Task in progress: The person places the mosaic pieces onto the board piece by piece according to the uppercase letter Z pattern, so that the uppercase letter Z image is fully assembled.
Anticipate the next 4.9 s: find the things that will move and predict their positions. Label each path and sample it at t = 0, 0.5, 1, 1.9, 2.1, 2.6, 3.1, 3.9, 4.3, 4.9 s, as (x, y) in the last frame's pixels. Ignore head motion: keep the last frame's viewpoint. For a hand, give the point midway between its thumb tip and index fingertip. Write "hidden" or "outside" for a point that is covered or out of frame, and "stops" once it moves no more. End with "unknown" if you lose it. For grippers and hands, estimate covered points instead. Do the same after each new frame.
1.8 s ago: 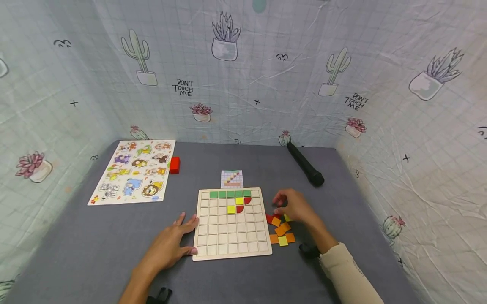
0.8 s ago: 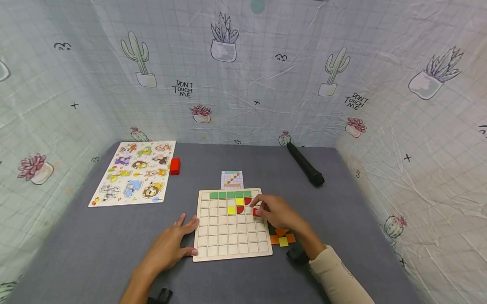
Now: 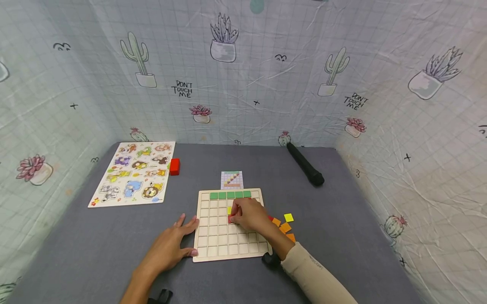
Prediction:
yellow square mosaic piece: (289, 217) (289, 217) (289, 217) (288, 217) (288, 217) (277, 215) (253, 215) (228, 218) (222, 220) (222, 220)
right hand: (230, 219) (229, 220) (245, 215) (286, 218) (286, 220) (275, 213) (253, 214) (228, 218) (221, 220) (232, 217)

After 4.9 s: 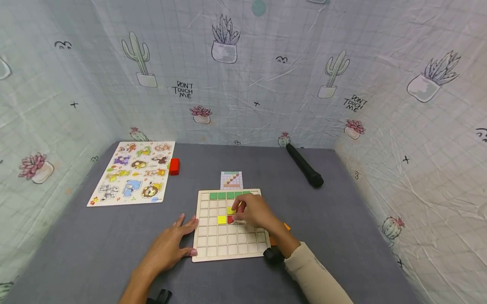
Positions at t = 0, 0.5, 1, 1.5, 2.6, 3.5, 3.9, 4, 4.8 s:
red quarter-circle mosaic piece: (269, 220) (269, 220) (269, 220) (270, 220) (261, 209) (225, 229) (221, 230) stops
right hand: (231, 217) (261, 211) (272, 219) (268, 223) (260, 213) (224, 228) (219, 229) (219, 229) (219, 232)

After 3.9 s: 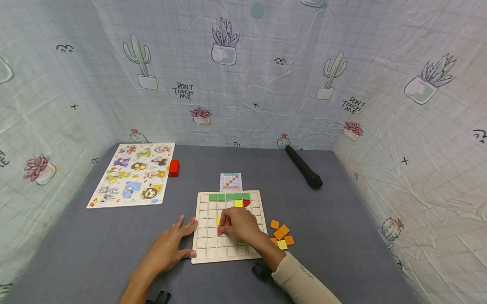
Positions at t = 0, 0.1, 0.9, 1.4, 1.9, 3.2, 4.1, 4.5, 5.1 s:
yellow square mosaic piece: (282, 245) (282, 245) (282, 245) (282, 245) (282, 245) (281, 246) (241, 231) (227, 230) (214, 231)
right hand: (219, 230) (219, 230) (218, 234) (236, 230) (272, 227) (280, 246) (241, 231) (226, 229) (214, 230)

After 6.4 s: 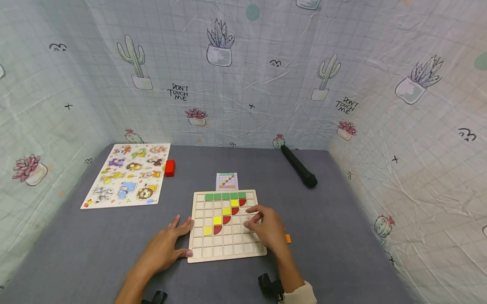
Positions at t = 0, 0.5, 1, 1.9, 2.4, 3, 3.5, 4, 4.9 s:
orange square mosaic piece: (271, 223) (271, 223) (269, 224) (223, 236) (207, 240) stops
right hand: (243, 219) (265, 221) (267, 224) (222, 233) (207, 238) (208, 239) (237, 229) (262, 237) (267, 238)

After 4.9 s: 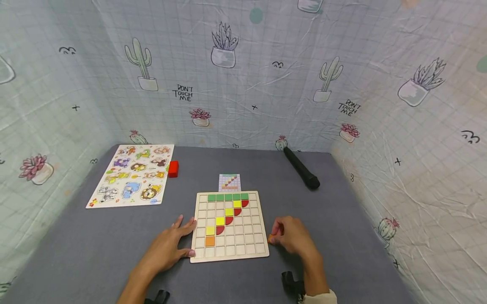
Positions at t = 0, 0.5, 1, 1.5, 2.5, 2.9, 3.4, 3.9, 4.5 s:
orange square mosaic piece: (272, 240) (245, 231) (229, 238) (219, 240) stops
orange square mosaic piece: (277, 234) (277, 234) (277, 234) (277, 234) (276, 234) (276, 234) (274, 235) (259, 230) (237, 239)
right hand: (269, 239) (245, 231) (228, 236) (218, 239) (267, 227) (273, 234) (272, 237) (258, 229) (236, 236)

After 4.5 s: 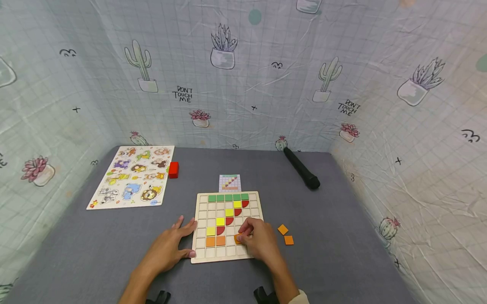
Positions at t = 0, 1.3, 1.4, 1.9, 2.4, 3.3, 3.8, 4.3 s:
orange square mosaic piece: (283, 230) (283, 230) (283, 230) (282, 230) (281, 230) (251, 236) (240, 239) (240, 240)
right hand: (237, 237) (230, 240) (232, 239) (269, 224) (278, 230) (250, 234) (239, 239) (240, 239)

